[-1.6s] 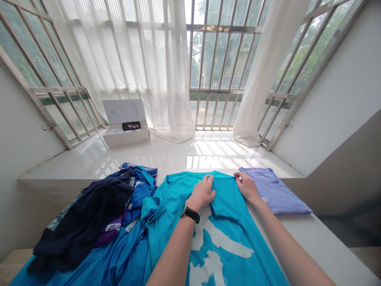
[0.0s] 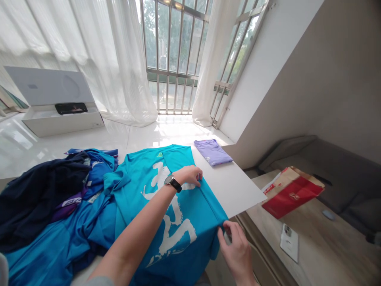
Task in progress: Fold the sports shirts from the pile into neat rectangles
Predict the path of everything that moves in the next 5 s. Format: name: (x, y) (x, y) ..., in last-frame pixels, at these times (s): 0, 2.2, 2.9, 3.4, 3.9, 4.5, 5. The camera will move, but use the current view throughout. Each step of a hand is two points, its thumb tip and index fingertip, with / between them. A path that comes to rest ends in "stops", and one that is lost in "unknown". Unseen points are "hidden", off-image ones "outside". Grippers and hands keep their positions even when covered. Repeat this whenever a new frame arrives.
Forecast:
turquoise sports shirt with white lettering: (173, 213) (158, 185) (158, 185) (158, 185) (165, 185) (162, 176) (165, 181)
left hand: (200, 184)/(201, 178) (190, 168)/(188, 159) (168, 157)/(166, 158) (139, 154)/(136, 154) (127, 171)/(133, 166) (132, 153)/(139, 152) (145, 154)/(148, 152)

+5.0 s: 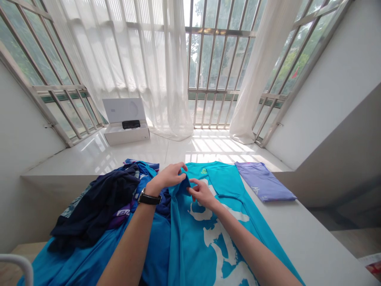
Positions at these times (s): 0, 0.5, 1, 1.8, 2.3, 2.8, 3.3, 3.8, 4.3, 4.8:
left hand: (185, 175)/(187, 172) (178, 178)/(183, 169) (176, 176)/(180, 173) (178, 170)/(179, 165) (193, 183)/(192, 174) (186, 177)/(186, 172) (174, 173)/(172, 174) (182, 180)/(177, 170) (171, 174)/(173, 169) (180, 182)/(176, 171)
right hand: (186, 187)/(185, 182) (198, 178)/(193, 176) (198, 180)/(192, 175) (206, 177)/(206, 169) (211, 178)/(211, 178) (204, 184)/(211, 190) (206, 185)/(209, 190) (204, 181)/(206, 185) (201, 184)/(200, 177) (200, 184)/(200, 178)

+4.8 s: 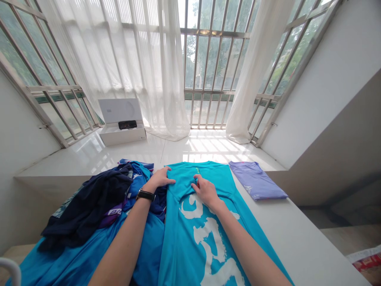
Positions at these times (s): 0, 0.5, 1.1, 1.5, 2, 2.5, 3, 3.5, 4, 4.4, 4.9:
left hand: (174, 181)/(171, 170) (166, 177)/(167, 173) (175, 170)/(173, 167) (171, 167)/(169, 169) (173, 167)/(174, 165) (196, 183)/(194, 171) (198, 185)/(195, 171) (200, 184)/(197, 172) (200, 184)/(197, 172) (200, 184)/(197, 172) (200, 181)/(198, 171)
right hand: (193, 183)/(194, 178) (196, 181)/(196, 178) (193, 182)/(193, 179) (192, 184)/(194, 179) (193, 191)/(194, 181) (209, 176)/(207, 171) (205, 173)/(205, 167) (204, 169)/(202, 168) (205, 167)/(203, 164) (203, 179)/(204, 170) (203, 177)/(204, 167)

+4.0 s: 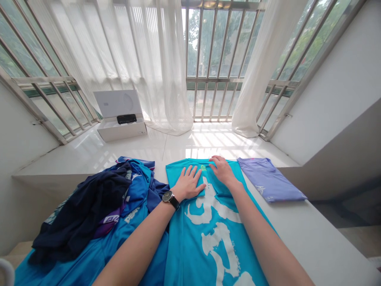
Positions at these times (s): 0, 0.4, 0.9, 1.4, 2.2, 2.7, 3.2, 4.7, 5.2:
turquoise sports shirt with white lettering: (214, 222) (218, 227) (218, 227) (218, 227) (220, 232) (220, 232) (220, 227) (220, 240) (222, 246)
left hand: (206, 185)/(202, 170) (206, 184)/(202, 171) (206, 181)/(203, 170) (185, 264)/(188, 263) outside outside outside outside unknown
right hand: (210, 165)/(208, 162) (208, 179)/(209, 168) (208, 175)/(210, 165) (194, 257)/(191, 251) outside outside outside outside unknown

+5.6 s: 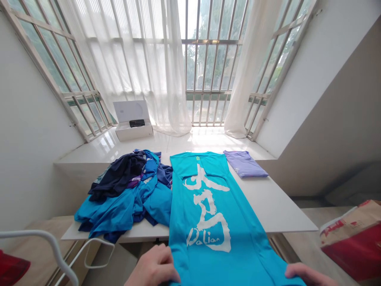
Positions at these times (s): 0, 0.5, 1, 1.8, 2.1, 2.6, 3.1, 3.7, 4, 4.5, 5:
turquoise sports shirt with white lettering: (210, 208) (206, 189) (207, 188) (204, 186) (204, 183) (205, 186) stops
left hand: outside (176, 187)/(179, 186) (182, 186)/(179, 183) (185, 183)/(182, 185) (185, 178)/(186, 179) (183, 177)/(182, 177) (182, 177)/(183, 176) (181, 176)/(182, 176) (182, 175)/(180, 176) (182, 178)/(181, 178) (183, 174)/(177, 180)

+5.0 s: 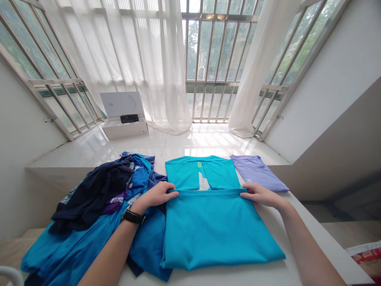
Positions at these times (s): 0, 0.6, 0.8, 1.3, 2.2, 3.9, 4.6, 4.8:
turquoise sports shirt with white lettering: (210, 208) (209, 209) (209, 209) (209, 209) (209, 209) (218, 233) (211, 196) (211, 197)
left hand: (180, 192)/(172, 198) (183, 200)/(185, 196) (198, 242)/(196, 211) (199, 241)/(189, 210) (206, 262)/(200, 222) (182, 272)/(186, 258) (182, 174)/(182, 175) (181, 176)/(180, 175)
right hand: (240, 194)/(244, 198) (234, 203)/(231, 195) (227, 220)/(225, 198) (229, 218)/(233, 196) (231, 218)/(234, 197) unknown

